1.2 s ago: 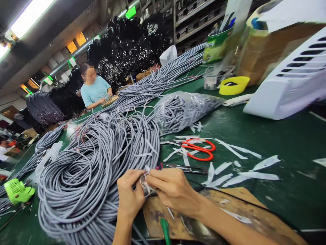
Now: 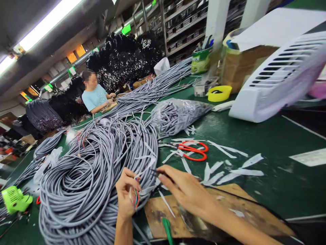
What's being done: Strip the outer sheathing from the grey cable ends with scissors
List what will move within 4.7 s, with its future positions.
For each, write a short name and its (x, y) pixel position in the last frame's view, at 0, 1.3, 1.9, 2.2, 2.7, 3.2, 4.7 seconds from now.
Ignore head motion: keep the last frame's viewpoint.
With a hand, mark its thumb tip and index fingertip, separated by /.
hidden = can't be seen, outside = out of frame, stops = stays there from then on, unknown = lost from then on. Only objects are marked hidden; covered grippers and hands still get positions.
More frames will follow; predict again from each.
black thread snips: (163, 175) (157, 170) (156, 176) (160, 191) (161, 181) (153, 174) (170, 167)
grey cable with exposed coloured wires: (133, 191) (141, 173) (138, 173) (134, 174) (132, 178) (133, 179) (146, 177)
left hand: (136, 183)/(140, 192) (133, 170)/(139, 176) (139, 175)/(137, 168) (133, 169)/(137, 171) (131, 176)/(135, 170) (131, 174)/(127, 173) (147, 178)/(140, 175)
right hand: (161, 171)/(156, 174) (143, 165)/(155, 181) (142, 175)/(141, 179) (145, 190)/(144, 198) (144, 185)/(142, 187) (143, 175)/(142, 179) (149, 173)/(147, 168)

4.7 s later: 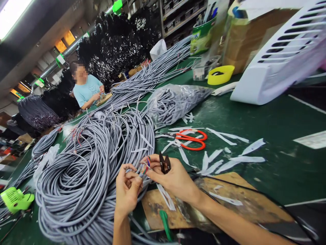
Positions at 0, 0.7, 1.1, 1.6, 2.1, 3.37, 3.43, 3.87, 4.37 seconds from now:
black thread snips: (165, 164) (164, 163) (167, 160) (161, 162) (153, 182) (157, 169) (156, 169) (162, 167) (169, 165)
grey cable with exposed coloured wires: (140, 173) (139, 171) (141, 169) (133, 173) (134, 170) (129, 172) (132, 172) (134, 169) (141, 167)
left hand: (141, 174)/(135, 171) (139, 172)/(137, 171) (141, 169)/(144, 169) (130, 166)/(131, 171) (131, 165)/(132, 169) (126, 174)/(130, 165) (132, 175)/(134, 162) (138, 165)/(140, 167) (142, 167)/(147, 168)
right hand: (143, 169)/(141, 163) (143, 170)/(139, 160) (144, 168)/(142, 158) (150, 171)/(146, 164) (142, 174)/(135, 167) (139, 169)/(142, 179) (138, 170)/(141, 179) unknown

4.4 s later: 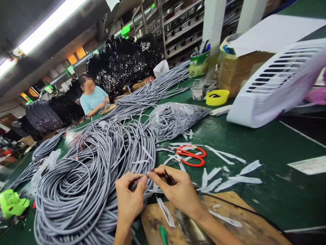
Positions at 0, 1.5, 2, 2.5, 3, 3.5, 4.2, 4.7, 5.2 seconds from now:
red-handled scissors: (190, 154) (190, 154) (190, 154) (190, 154) (190, 154) (179, 159) (158, 167) (157, 172) (162, 175)
black thread snips: (169, 178) (165, 178) (161, 179) (161, 181) hidden hidden (218, 180) stops
grey cable with exposed coloured wires: (143, 178) (147, 185) (140, 177) (137, 178) (131, 173) (139, 176) (139, 175) (137, 175) (136, 175)
left hand: (144, 177)/(148, 179) (149, 181)/(150, 186) (142, 172)/(143, 180) (139, 173)/(138, 175) (140, 172)/(135, 172) (147, 181)/(141, 175) (138, 177)/(141, 175) (136, 177)/(134, 173) (133, 179)/(136, 172)
right hand: (149, 171)/(154, 182) (151, 171)/(151, 175) (147, 171)/(146, 180) (146, 176)/(147, 186) (187, 173)/(181, 167) unknown

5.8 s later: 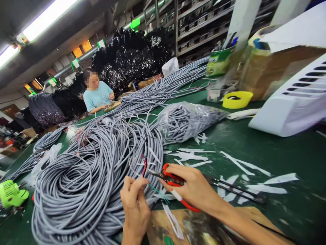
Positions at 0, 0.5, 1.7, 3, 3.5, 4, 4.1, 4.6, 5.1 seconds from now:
red-handled scissors: (174, 183) (173, 185) (170, 195) (212, 161) stops
grey cable with exposed coloured wires: (143, 178) (146, 179) (139, 180) outside hidden hidden hidden hidden hidden
grey cable with white-wrapped tip: hidden hidden hidden (107, 181) (106, 235) (148, 195) (147, 188) (125, 164) (92, 141)
small thin metal blade: hidden hidden hidden hidden (190, 172) (170, 176) (166, 177) (149, 181) (166, 165)
left hand: (139, 183)/(149, 183) (141, 184)/(150, 182) (143, 185)/(146, 186) (110, 186)/(107, 177) (109, 240)/(108, 244) outside (109, 230)/(115, 228) (120, 146)/(124, 149) (93, 143)/(93, 141)
right hand: (160, 176)/(168, 184) (164, 179)/(167, 185) (155, 184)/(169, 195) (192, 192)/(189, 194) (188, 179)/(182, 184) (139, 177)/(135, 167) (141, 174)/(138, 169) (140, 179)/(148, 191) (156, 162)/(156, 169)

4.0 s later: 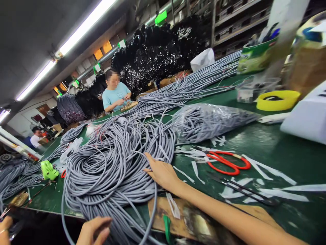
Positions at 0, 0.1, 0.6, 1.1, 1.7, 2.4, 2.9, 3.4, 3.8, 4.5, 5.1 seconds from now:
grey cable with white-wrapped tip: (155, 182) (154, 177) (135, 153) (109, 133) (143, 158) (153, 167) (159, 162) (154, 162) (148, 162) (151, 163) (148, 164)
small thin metal blade: (176, 168) (172, 168) (155, 170) (173, 158) (171, 158) (167, 165) (179, 158) (168, 161) (153, 163) (156, 166) (152, 164)
left hand: (110, 214)/(115, 209) (119, 195)/(124, 197) (132, 139)/(136, 142) (110, 134)/(110, 133) (144, 160)/(147, 156) (169, 205)/(172, 190) (157, 162)/(163, 168) (153, 163)/(159, 167) (148, 163)/(153, 163) (152, 164)/(154, 165) (148, 166)/(151, 166)
right hand: (148, 167)/(145, 159) (150, 165)/(148, 161) (148, 167)/(154, 178) (163, 155)/(164, 161) (164, 155)/(163, 161) (151, 167)/(149, 168) (157, 152)/(161, 163) (155, 157)/(156, 161) (156, 162)/(153, 167) stops

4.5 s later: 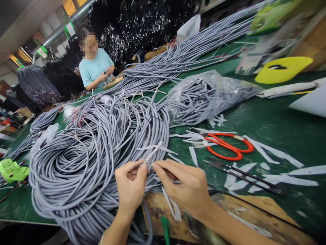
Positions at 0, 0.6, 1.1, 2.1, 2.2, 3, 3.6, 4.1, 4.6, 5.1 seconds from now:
small thin metal blade: (153, 167) (148, 163) (153, 166) (155, 166) (155, 166) (149, 165) (151, 175) (150, 162) stops
right hand: (154, 164)/(151, 170) (154, 164)/(152, 168) (155, 164)/(153, 171) (156, 161)/(155, 168) (157, 162)/(155, 168) (154, 164)/(154, 168) (153, 180)/(153, 186) (155, 162)/(153, 167) (153, 184)/(150, 190) (155, 160)/(153, 166)

